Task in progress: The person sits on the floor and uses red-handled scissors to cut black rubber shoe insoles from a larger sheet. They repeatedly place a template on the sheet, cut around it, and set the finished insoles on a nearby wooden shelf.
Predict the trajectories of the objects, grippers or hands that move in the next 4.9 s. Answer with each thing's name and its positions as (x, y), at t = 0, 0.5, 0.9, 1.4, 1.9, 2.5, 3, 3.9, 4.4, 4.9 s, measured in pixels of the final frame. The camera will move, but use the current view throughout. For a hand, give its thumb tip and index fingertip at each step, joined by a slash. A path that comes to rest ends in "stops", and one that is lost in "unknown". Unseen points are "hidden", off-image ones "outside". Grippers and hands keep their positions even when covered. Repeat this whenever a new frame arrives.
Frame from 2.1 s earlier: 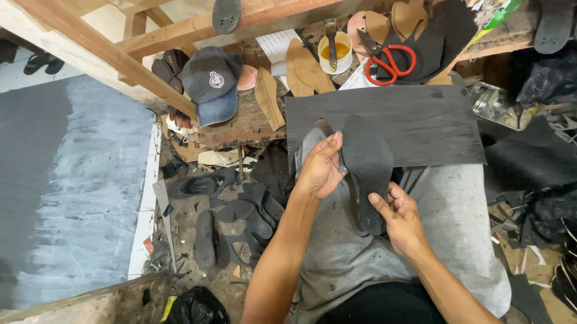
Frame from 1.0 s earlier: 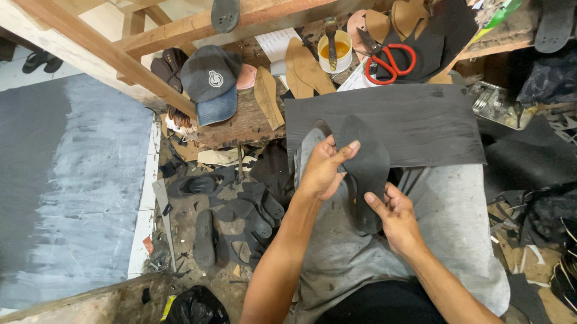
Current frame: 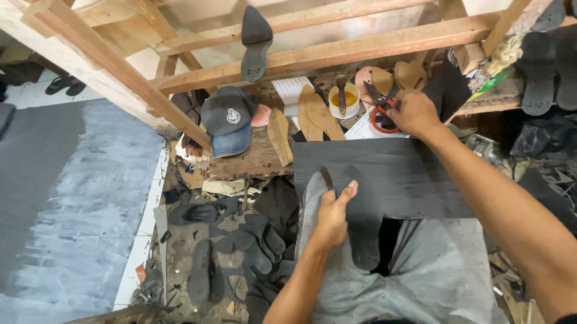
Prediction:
red-handled scissors: (382, 108) (402, 101) (477, 213) (406, 268) (409, 266) (399, 245) (389, 256) (367, 194) (392, 205) (387, 219)
large black rubber sheet: (389, 177) (394, 178) (394, 171) (407, 170) (406, 176) (404, 180) (390, 178) (402, 177) (410, 181) (415, 186)
black pointed shoe sole: (364, 217) (367, 224) (367, 215) (373, 214) (375, 219) (355, 220) (329, 209) (323, 202) (314, 190) (308, 185)
left hand: (355, 187)/(359, 193) (355, 173)/(360, 176) (363, 188)/(362, 175) (368, 184)/(365, 174) (368, 191)/(365, 178) (361, 198)/(361, 182) (333, 182)/(330, 167) (331, 184)/(328, 163) (314, 168)/(299, 151) (315, 188)/(313, 178)
right hand: (386, 112)/(393, 105) (414, 110)/(422, 94) (448, 231)/(461, 240) (410, 273)/(397, 284) (404, 269)/(403, 281) (406, 245)/(394, 265) (406, 242)/(378, 275) (371, 190)/(363, 214) (387, 199)/(406, 225) (386, 218)/(399, 236)

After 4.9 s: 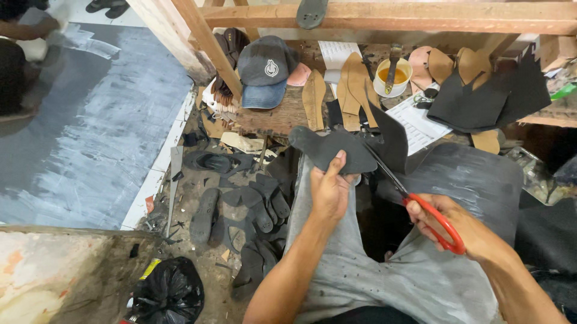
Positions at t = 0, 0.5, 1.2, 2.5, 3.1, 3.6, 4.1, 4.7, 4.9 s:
red-handled scissors: (410, 200) (400, 192) (395, 183) (394, 185) (389, 156) (395, 151) (369, 206) (366, 268) (357, 182)
large black rubber sheet: (446, 176) (452, 181) (446, 175) (451, 172) (455, 164) (455, 164) (455, 164) (454, 203) (459, 188)
black pointed shoe sole: (334, 150) (333, 141) (339, 134) (331, 120) (359, 179) (358, 180) (333, 63) (324, 100) (312, 116)
left hand: (340, 155)/(341, 145) (348, 153)/(346, 144) (350, 155)/(349, 143) (336, 154)/(339, 141) (337, 148)/(332, 123) (342, 161)/(348, 163) (324, 59)/(318, 42) (313, 99)/(308, 90) (295, 110)/(293, 100)
right hand: (407, 200)/(414, 221) (398, 194)/(400, 214) (394, 185)/(397, 206) (394, 188)/(401, 208) (365, 178)/(383, 182) (366, 164)/(379, 171) (361, 221)/(374, 237) (374, 267)/(371, 259) (346, 205)/(356, 207)

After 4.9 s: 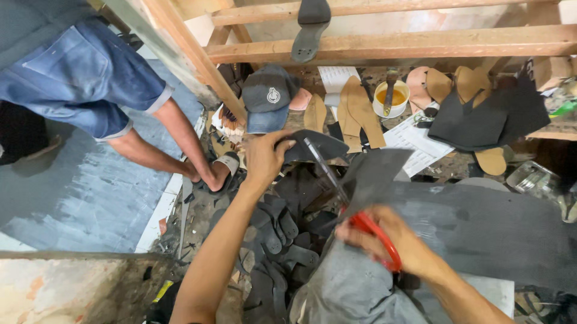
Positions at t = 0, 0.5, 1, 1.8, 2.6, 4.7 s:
red-handled scissors: (353, 212) (359, 189) (379, 187) (403, 186) outside (576, 120)
large black rubber sheet: (446, 225) (422, 207) (429, 211) (429, 211) (399, 214) (405, 176)
black pointed shoe sole: (308, 146) (302, 150) (295, 136) (331, 35) stops
left hand: (292, 140)/(289, 131) (301, 145)/(303, 135) (296, 134)/(296, 118) (359, 73)/(362, 60) (336, 206)/(323, 192) (383, 184)/(375, 164)
right hand: (343, 236)/(355, 236) (354, 203)/(379, 186) (369, 195)/(382, 208) (410, 183)/(391, 204) (574, 147)/outside outside

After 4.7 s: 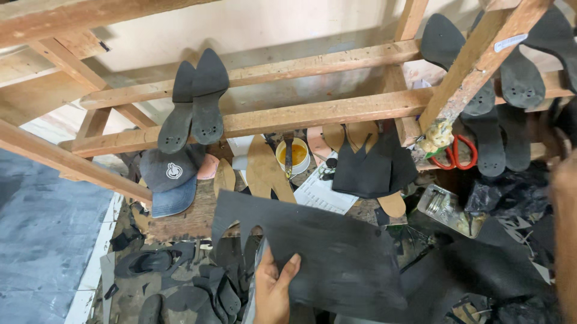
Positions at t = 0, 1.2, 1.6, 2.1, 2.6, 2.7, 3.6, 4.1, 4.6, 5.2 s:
large black rubber sheet: (311, 252) (316, 227) (331, 243) (329, 247) (329, 251) (329, 250) (333, 245) (327, 250) (330, 251) (332, 259)
black pointed shoe sole: hidden (477, 268) (344, 304) (335, 294) (334, 297) (334, 297) (333, 299) stops
left hand: (295, 261)/(287, 236) (311, 230)/(301, 208) (313, 250)/(318, 244) (301, 249)/(307, 236) (301, 251)/(311, 240) (301, 251)/(308, 238) (302, 249)/(303, 232) (304, 250)/(311, 237) (303, 252)/(312, 239) (314, 266)/(319, 253)
right hand: (548, 153)/(563, 147) (453, 300)/(455, 283) (350, 323)/(341, 312) (336, 313)/(331, 301) (335, 313)/(330, 304) (336, 314)/(330, 303) (334, 319)/(328, 305) stops

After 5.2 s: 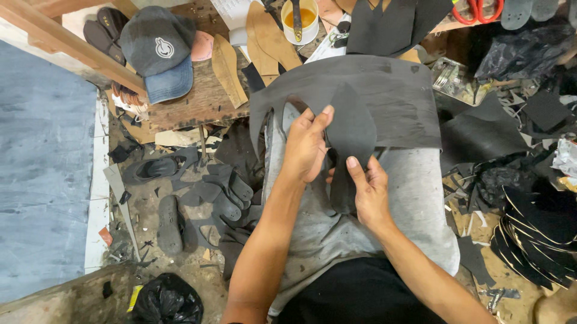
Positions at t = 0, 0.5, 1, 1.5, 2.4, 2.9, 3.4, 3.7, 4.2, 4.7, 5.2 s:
red-handled scissors: (477, 9) (477, 9) (477, 9) (477, 9) (477, 9) (477, 9) (477, 9) (477, 9) (477, 9) (466, 9) (509, 74)
large black rubber sheet: (350, 97) (350, 100) (349, 103) (348, 102) (350, 102) (349, 102) (349, 109) (340, 112) (338, 86) (339, 93) (337, 94)
black pointed shoe sole: (349, 146) (349, 150) (351, 150) (349, 150) (350, 150) (343, 146) (332, 150) (325, 152) (326, 129) stops
left hand: (329, 113)/(333, 104) (318, 117)/(330, 117) (317, 116)/(329, 118) (316, 116)/(330, 117) (321, 114)/(329, 121) (345, 135)/(343, 128) (333, 129)/(334, 125) (329, 130)/(329, 126) (322, 104)/(323, 97) (323, 107)/(323, 102) (326, 108)/(327, 109)
right hand: (350, 159)/(343, 154) (353, 161)/(344, 157) (355, 162)/(349, 157) (352, 162)/(346, 158) (353, 160)/(346, 157) (367, 143)/(360, 149) (335, 29)/(335, 40) (331, 61)/(331, 51) (435, 44)/(443, 49) (443, 7)/outside (492, 67)/(497, 76)

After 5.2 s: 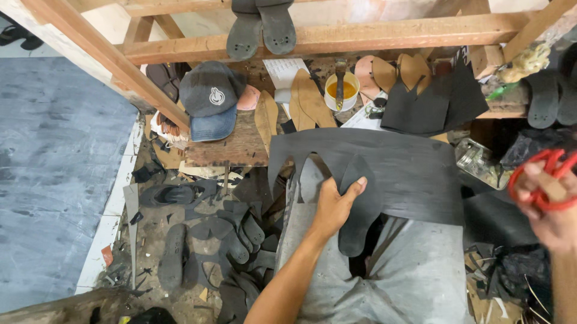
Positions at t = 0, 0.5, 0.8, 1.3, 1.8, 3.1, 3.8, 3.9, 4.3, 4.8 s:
red-handled scissors: (545, 180) (402, 285) (394, 281) (398, 266) (390, 246) (373, 208) (403, 219) (404, 220) (383, 238) (379, 229)
large black rubber sheet: (374, 171) (383, 172) (378, 172) (380, 171) (388, 175) (391, 179) (417, 190) (419, 189) (412, 199) (419, 187)
black pointed shoe sole: (359, 205) (366, 214) (364, 217) (357, 213) (357, 216) (331, 213) (325, 186) (320, 189) (302, 192) (301, 177)
left hand: (362, 182)/(363, 183) (363, 176)/(357, 166) (355, 174)/(353, 168) (356, 177)/(353, 167) (363, 183)/(359, 179) (342, 179)/(341, 171) (337, 174)/(333, 154) (327, 174)/(318, 167) (324, 196)/(323, 192) (323, 190)/(323, 178)
right hand: (528, 171)/(533, 180) (400, 294)/(396, 302) (386, 289)/(394, 294) (397, 278)/(390, 287) (393, 252)/(383, 266) (383, 210)/(370, 238) (406, 216)/(414, 244) (404, 221)/(419, 247) (383, 245)/(385, 260) (378, 238)/(383, 254)

